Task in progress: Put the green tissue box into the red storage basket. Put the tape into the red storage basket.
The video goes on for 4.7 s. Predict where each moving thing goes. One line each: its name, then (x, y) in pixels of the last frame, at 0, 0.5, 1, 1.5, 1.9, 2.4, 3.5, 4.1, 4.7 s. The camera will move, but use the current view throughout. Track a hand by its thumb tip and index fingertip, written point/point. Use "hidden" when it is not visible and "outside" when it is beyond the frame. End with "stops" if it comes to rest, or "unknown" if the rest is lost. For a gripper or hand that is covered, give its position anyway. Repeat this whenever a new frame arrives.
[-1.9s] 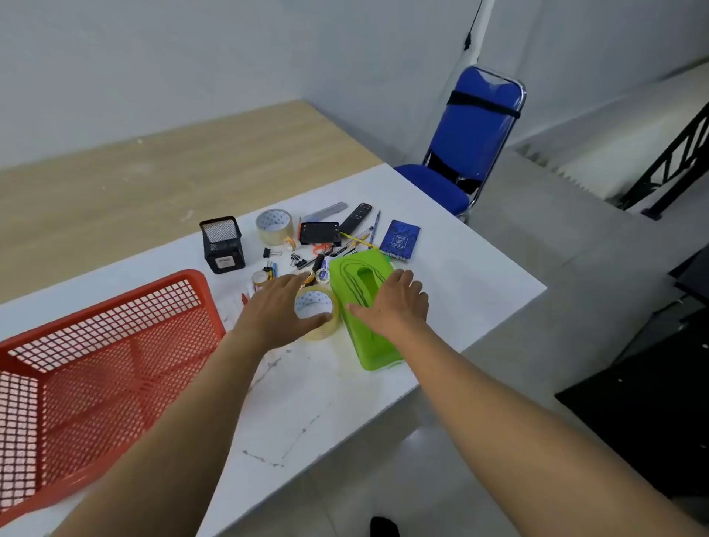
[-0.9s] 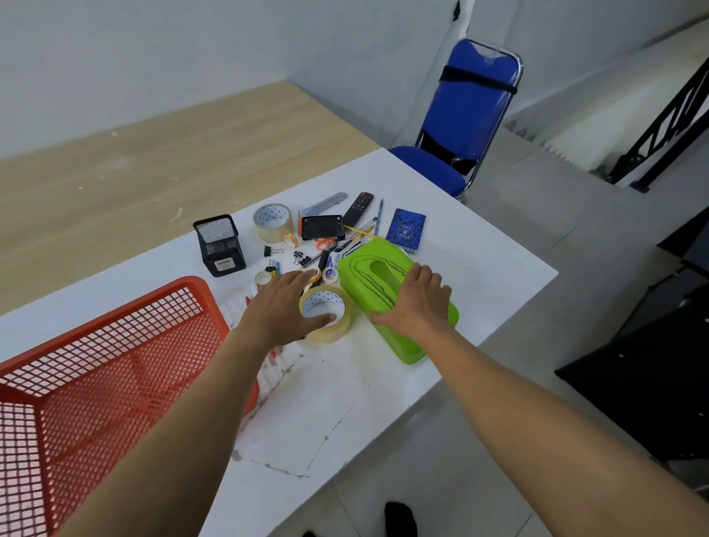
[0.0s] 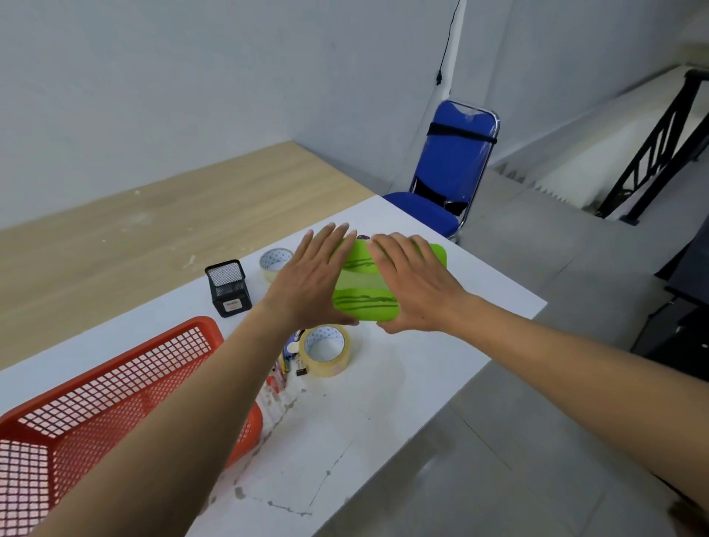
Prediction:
green tissue box: (374, 279) (353, 278) (296, 269) (126, 299) (11, 383) outside (68, 477) (63, 477) (59, 477)
left hand: (358, 323)/(351, 232) (351, 329)/(338, 236) (317, 318)/(268, 232) (176, 352)/(55, 279) (71, 395)/outside (43, 436)/outside (104, 434)/outside (100, 409)/(11, 423) (195, 338)/(139, 309)
right hand: (382, 323)/(380, 246) (370, 323)/(361, 242) (327, 313)/(313, 227) (212, 331)/(190, 243) (131, 383)/(122, 300) (142, 393)/(154, 323) (220, 371)/(211, 327) (195, 366)/(200, 316) (214, 332)/(229, 278)

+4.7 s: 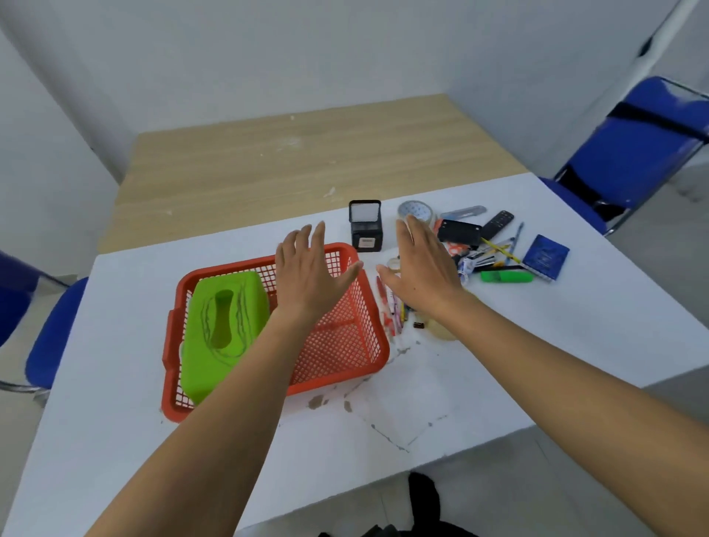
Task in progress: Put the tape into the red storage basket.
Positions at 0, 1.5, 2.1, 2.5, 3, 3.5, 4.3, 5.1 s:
yellowish tape roll: (440, 326) (450, 307) (425, 267) (393, 261) (339, 258) (326, 278) (330, 289) (328, 293)
left hand: (360, 260)/(318, 219) (436, 309)/(406, 261) (436, 298)/(414, 223) (405, 282)/(382, 204) (350, 287)/(319, 222) (346, 291)/(298, 254) (349, 297)/(311, 265) (409, 225)/(382, 191)
right hand: (378, 260)/(402, 213) (449, 334)/(454, 284) (423, 294)/(419, 229) (389, 283)/(383, 216) (357, 277)/(361, 220) (364, 285)/(360, 266) (360, 282)/(359, 273) (415, 222)/(424, 196)

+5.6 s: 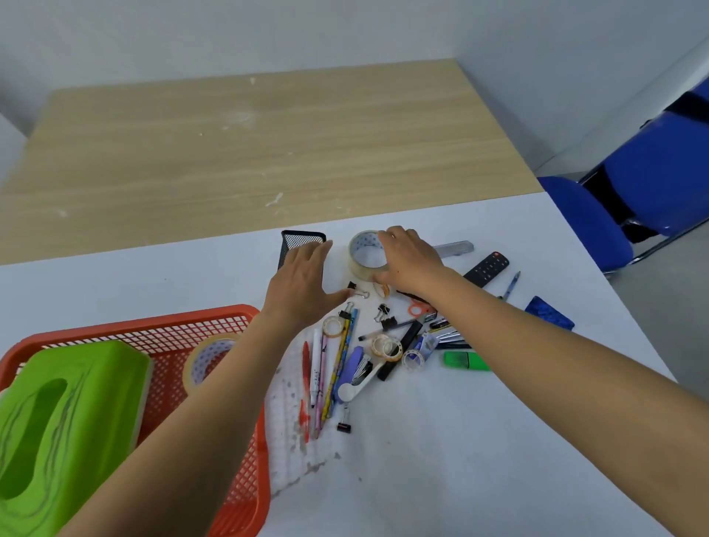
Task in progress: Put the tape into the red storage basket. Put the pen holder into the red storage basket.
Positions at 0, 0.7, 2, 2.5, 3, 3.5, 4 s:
pale clear tape roll: (370, 254) (364, 249) (216, 348) (212, 366) (210, 366) (204, 378) (204, 378)
left hand: (353, 286)/(327, 236) (349, 283)/(323, 233) (243, 374)/(193, 299) (242, 377)/(190, 321) (241, 369)/(196, 313) (264, 356)/(225, 295) (284, 320)/(245, 267)
right hand: (365, 273)/(381, 237) (363, 275)/(378, 231) (253, 378)/(274, 358) (251, 386)/(266, 373) (248, 386)/(267, 370) (270, 350)/(289, 311) (300, 296)/(330, 264)

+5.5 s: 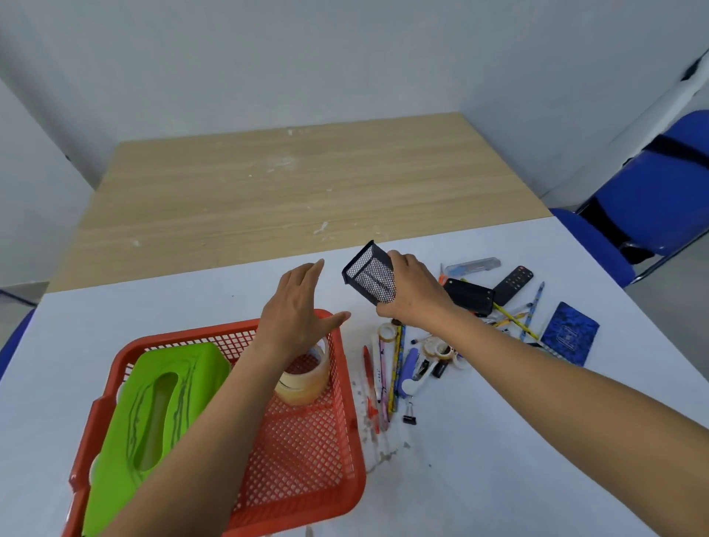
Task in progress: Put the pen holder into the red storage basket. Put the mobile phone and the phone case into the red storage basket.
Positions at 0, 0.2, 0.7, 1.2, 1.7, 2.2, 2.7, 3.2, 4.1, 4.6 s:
black mesh pen holder: (373, 276) (385, 289) (385, 326) (342, 342) (302, 400) (307, 439) (315, 439) (317, 439) (315, 424) (315, 424)
left hand: (349, 310)/(320, 253) (372, 323)/(348, 253) (382, 353)/(376, 280) (356, 370)/(320, 311) (326, 399)/(269, 370) (336, 430)/(272, 413) (344, 428)/(286, 420) (329, 424)/(294, 416) (428, 328)/(402, 292) (460, 309)/(436, 278)
right hand: (377, 308)/(389, 260) (396, 325)/(397, 265) (397, 360)/(378, 290) (365, 359)/(357, 289) (346, 372)/(347, 343) (341, 377)/(341, 345) (342, 377)/(343, 347) (341, 378)/(342, 350) (435, 321)/(436, 295) (476, 306)/(478, 280)

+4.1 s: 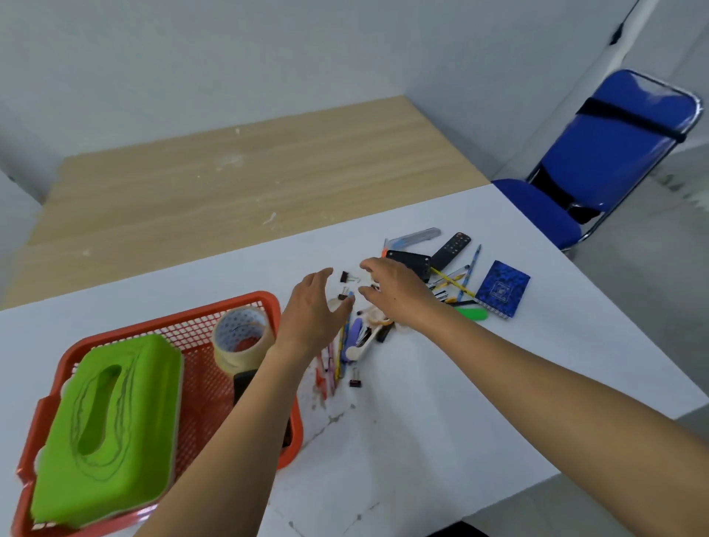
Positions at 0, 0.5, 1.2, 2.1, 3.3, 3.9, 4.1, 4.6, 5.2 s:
black mobile phone with case: (408, 265) (406, 263) (401, 271) (384, 256) (386, 233) (375, 244) (371, 243) (300, 274) (187, 336)
left hand: (351, 293)/(328, 264) (389, 275)/(368, 250) (381, 280)/(360, 256) (381, 244)/(359, 229) (360, 249)/(366, 226) (390, 259)/(380, 244) (384, 257)/(381, 250) (314, 282)/(314, 271) (197, 341)/(176, 331)
right hand: (359, 286)/(362, 263) (408, 272)/(411, 248) (414, 258)/(408, 257) (402, 256)/(394, 252) (395, 211)/(397, 217) (380, 231)/(375, 216) (373, 236)/(370, 219) (301, 258)/(298, 251) (275, 338)/(278, 320)

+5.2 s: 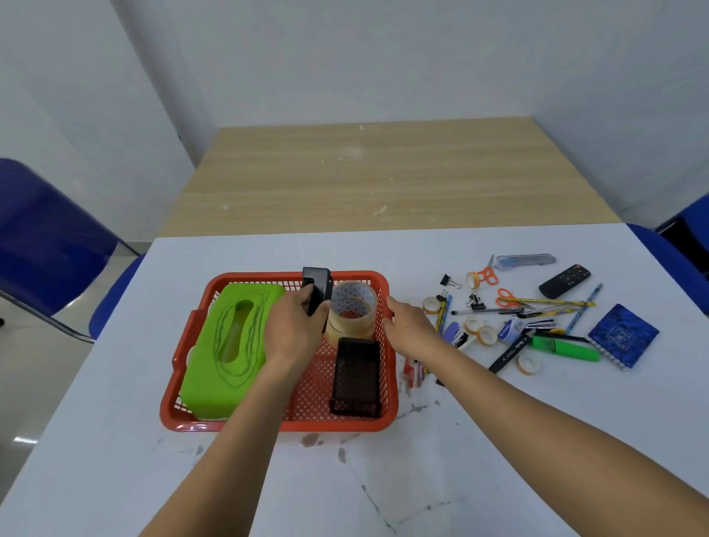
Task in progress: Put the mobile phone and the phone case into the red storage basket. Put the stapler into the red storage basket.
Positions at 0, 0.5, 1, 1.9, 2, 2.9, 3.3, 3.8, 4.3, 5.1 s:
black mobile phone with case: (316, 291) (305, 309) (307, 310) (308, 322) stops
purple and white stapler: (456, 335) (456, 335) (456, 335) (456, 335) (456, 335) (461, 337) (461, 320) (395, 305) (314, 348) (321, 363)
left hand: (328, 297)/(308, 284) (314, 315)/(304, 309) (314, 314)/(309, 325) (424, 307)/(413, 285) (439, 314)/(425, 293) (468, 353)/(448, 332) (469, 332)/(445, 310) (406, 314)/(379, 294) (327, 350)/(305, 349) (329, 365)/(315, 373)
right hand: (386, 315)/(388, 300) (386, 316)/(385, 303) (383, 316)/(385, 299) (437, 310)/(439, 294) (455, 315)/(460, 297) (492, 349)/(491, 330) (489, 333)/(487, 311) (415, 328)/(419, 310) (389, 329)/(388, 329) (386, 330)/(388, 319)

